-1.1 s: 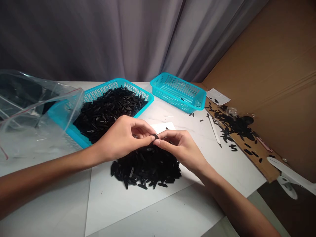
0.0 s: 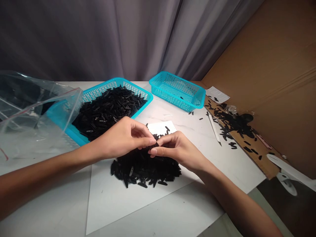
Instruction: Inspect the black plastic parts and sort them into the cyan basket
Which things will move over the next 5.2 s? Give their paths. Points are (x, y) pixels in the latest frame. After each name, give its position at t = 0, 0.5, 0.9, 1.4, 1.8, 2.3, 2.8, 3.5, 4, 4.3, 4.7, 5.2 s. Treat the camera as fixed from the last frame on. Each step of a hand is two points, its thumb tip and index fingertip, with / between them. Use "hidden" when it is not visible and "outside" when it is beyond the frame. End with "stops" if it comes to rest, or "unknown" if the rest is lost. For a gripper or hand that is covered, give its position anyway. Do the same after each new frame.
small stack of black plastic parts: (156, 144) (158, 132) (160, 132) (160, 131) (161, 132) (160, 135) (161, 138) (158, 135) (158, 136) stops
left hand: (157, 141)/(155, 146) (160, 130)/(157, 135) (159, 130)/(158, 137) (160, 131)/(158, 137) (161, 131)/(157, 142) (156, 136)/(151, 151) (158, 137)/(151, 153) (155, 132)/(148, 147) (155, 130)/(149, 149) (155, 132)/(148, 148) (153, 134)/(148, 144) (153, 132)/(149, 143)
right hand: (149, 150)/(151, 156) (154, 136)/(157, 147) (159, 133)/(162, 148) (159, 134)/(161, 143) (160, 133)/(161, 143) (158, 137)/(160, 148) (161, 134)/(159, 144) (152, 141)/(156, 142) (158, 136)/(161, 141) (159, 136)/(159, 142) (159, 136)/(161, 144) (158, 139)/(160, 145)

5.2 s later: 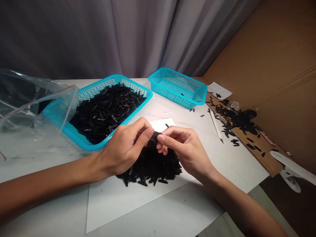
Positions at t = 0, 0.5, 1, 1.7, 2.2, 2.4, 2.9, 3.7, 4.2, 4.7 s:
small stack of black plastic parts: (156, 136) (155, 136) (156, 137) (156, 138) (155, 139) (156, 139) (155, 140) (157, 140) (157, 139) (155, 143)
left hand: (153, 130)/(148, 141) (151, 128)/(145, 143) (152, 130)/(146, 143) (153, 131)/(146, 145) (154, 130)/(146, 148) (155, 130)/(148, 150) (154, 132)/(150, 151) (157, 130)/(144, 148) (156, 133)/(148, 149) (155, 133)/(146, 152)
right hand: (157, 137)/(160, 144) (162, 130)/(159, 144) (154, 140)/(157, 148) (158, 134)/(159, 151) (158, 135)/(161, 153) (159, 136)/(160, 153) (159, 138)/(160, 155) (159, 144)/(157, 142) (158, 135)/(159, 154) (159, 138)/(161, 157)

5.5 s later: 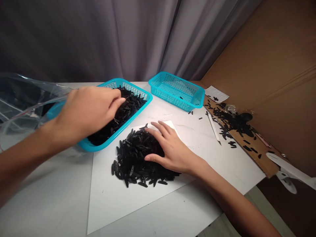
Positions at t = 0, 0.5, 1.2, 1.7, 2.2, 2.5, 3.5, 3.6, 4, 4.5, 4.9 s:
pile of black plastic parts: (141, 160) (141, 160) (155, 161) (151, 167) (150, 166) (151, 166) (147, 165) (146, 164) (147, 165) (150, 169) (147, 168)
handful of black plastic parts: hidden hidden hidden hidden hidden hidden hidden hidden hidden (154, 142) (163, 135)
left hand: (123, 99)/(114, 106) (141, 142)/(139, 135) (157, 166)/(155, 136) (155, 147)/(151, 125) (141, 178)/(142, 133) (150, 180)/(150, 132) (139, 193)/(143, 132) (140, 189)/(142, 131) (142, 188)/(141, 130) (141, 172)/(143, 137) (145, 152)/(153, 130)
right hand: (144, 159)/(145, 131) (146, 149)/(145, 144) (167, 124)/(160, 123) (153, 137)/(145, 128) (162, 161)/(157, 136) (148, 144)/(146, 134) (136, 178)/(141, 141) (134, 178)/(140, 140) (133, 162)/(136, 145) (145, 144)/(147, 141) (160, 119)/(155, 127)

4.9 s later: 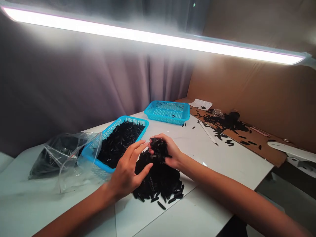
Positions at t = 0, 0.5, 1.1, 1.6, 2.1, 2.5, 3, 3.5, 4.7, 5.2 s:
handful of black plastic parts: (159, 148) (159, 153) (161, 156) (161, 152) stops
left hand: (149, 163)/(149, 145) (157, 152)/(158, 142) (153, 148)/(155, 147) (151, 145)/(150, 145) (149, 143)/(149, 142) (149, 144)/(150, 143) (149, 141)/(149, 148) (150, 141)/(150, 148) (147, 144)/(151, 143) (149, 143)/(148, 144)
right hand: (154, 137)/(152, 143) (156, 139)/(150, 144) (155, 144)/(151, 145) (151, 141)/(151, 149) (151, 143)/(152, 150) (152, 143)/(152, 148) (152, 142)/(150, 150) (152, 142)/(150, 149) (152, 141)/(152, 150) (151, 141)/(149, 150)

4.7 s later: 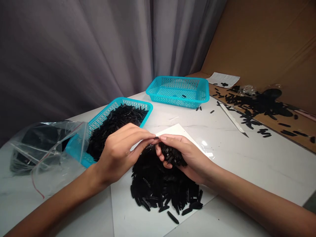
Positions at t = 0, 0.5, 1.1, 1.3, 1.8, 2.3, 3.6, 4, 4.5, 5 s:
handful of black plastic parts: (173, 155) (174, 157) (174, 156) (174, 158) (173, 155) (169, 159) (172, 158) (174, 162) (173, 154) (173, 158)
left hand: (152, 141)/(159, 139) (154, 139)/(153, 140) (153, 144)/(158, 143) (152, 139)/(153, 145) (135, 125)/(135, 126) (157, 147)/(160, 145) (153, 140)/(155, 143) (157, 139)/(157, 154) (124, 117)/(123, 109) (151, 142)/(156, 140)
right hand: (159, 135)/(159, 149) (158, 136)/(155, 149) (161, 137)/(159, 149) (160, 135)/(160, 151) (160, 134)/(157, 148) (157, 134)/(158, 155) (160, 134)/(158, 153) (161, 138)/(162, 161) (161, 132)/(153, 145) (157, 136)/(157, 151)

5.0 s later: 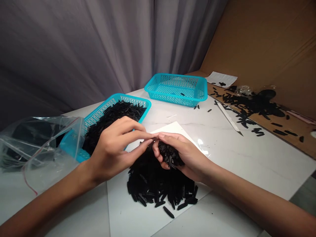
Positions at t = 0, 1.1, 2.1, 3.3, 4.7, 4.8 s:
left hand: (149, 139)/(154, 137) (149, 138)/(152, 138) (148, 140)/(151, 141) (153, 146)/(157, 146) (148, 136)/(151, 136) (148, 136)/(150, 136)
right hand: (155, 133)/(155, 148) (156, 132)/(158, 144) (155, 135)/(156, 145) (154, 135)/(152, 146) (158, 133)/(159, 139) (158, 134)/(159, 139)

